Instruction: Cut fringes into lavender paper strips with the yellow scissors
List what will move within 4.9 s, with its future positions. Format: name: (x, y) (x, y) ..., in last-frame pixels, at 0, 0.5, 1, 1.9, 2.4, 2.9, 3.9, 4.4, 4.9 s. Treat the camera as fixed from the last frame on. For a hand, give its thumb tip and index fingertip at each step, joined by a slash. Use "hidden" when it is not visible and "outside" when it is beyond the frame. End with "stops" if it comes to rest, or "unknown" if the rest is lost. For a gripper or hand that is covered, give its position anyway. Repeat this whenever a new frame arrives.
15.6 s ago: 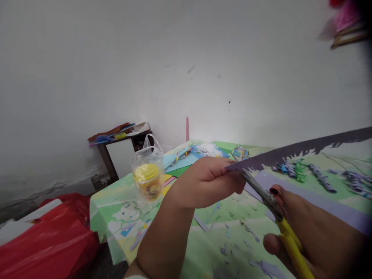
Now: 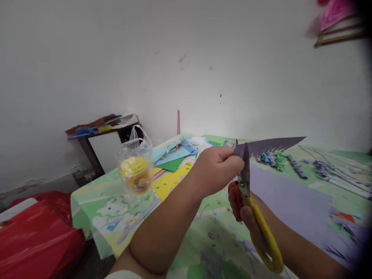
yellow and red scissors: (248, 198) (253, 208) (257, 211) (263, 207) (264, 212) (263, 210) (264, 202) stops
fringed lavender paper strip: (269, 145) (291, 146) (308, 145) (300, 117) (306, 136) (300, 147) (295, 115) (300, 130) (301, 135)
left hand: (236, 162)/(226, 169) (241, 169)/(230, 180) (243, 171)/(240, 189) (232, 159)/(222, 175) (240, 167)/(230, 183) (242, 166)/(232, 185) (234, 153)/(232, 172) (240, 160)/(224, 179) (242, 161)/(229, 182)
right hand: (241, 209)/(231, 208) (237, 219)/(232, 209) (238, 218)/(240, 214) (244, 217)/(253, 208) (241, 221)/(248, 210) (245, 214)/(248, 207) (246, 212)/(251, 202) (246, 212)/(251, 204) (247, 209)/(252, 203)

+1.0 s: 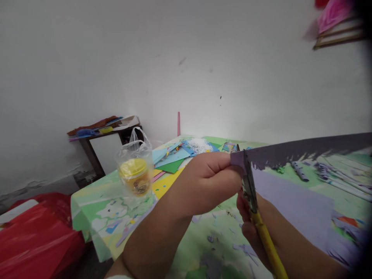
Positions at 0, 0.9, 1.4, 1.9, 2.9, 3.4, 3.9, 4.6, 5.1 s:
yellow and red scissors: (255, 215) (261, 210) (263, 215) (262, 213) (263, 205) (263, 206) (263, 207) (264, 203) (264, 203)
fringed lavender paper strip: (302, 149) (294, 121) (300, 139) (294, 151) (289, 119) (295, 134) (295, 139) (297, 123) (301, 122)
left hand: (240, 174)/(236, 192) (229, 162)/(219, 178) (236, 170)/(226, 186) (238, 169)/(228, 188) (231, 155)/(229, 175) (237, 163)/(221, 181) (239, 164)/(226, 184) (235, 158)/(222, 178) (239, 157)/(225, 181)
right hand: (236, 221)/(238, 217) (242, 220)/(252, 212) (239, 224)/(247, 213) (243, 217)/(247, 210) (245, 215)/(250, 205) (244, 215)/(250, 207) (246, 212)/(251, 206) (246, 210)/(249, 202) (246, 209)/(252, 204)

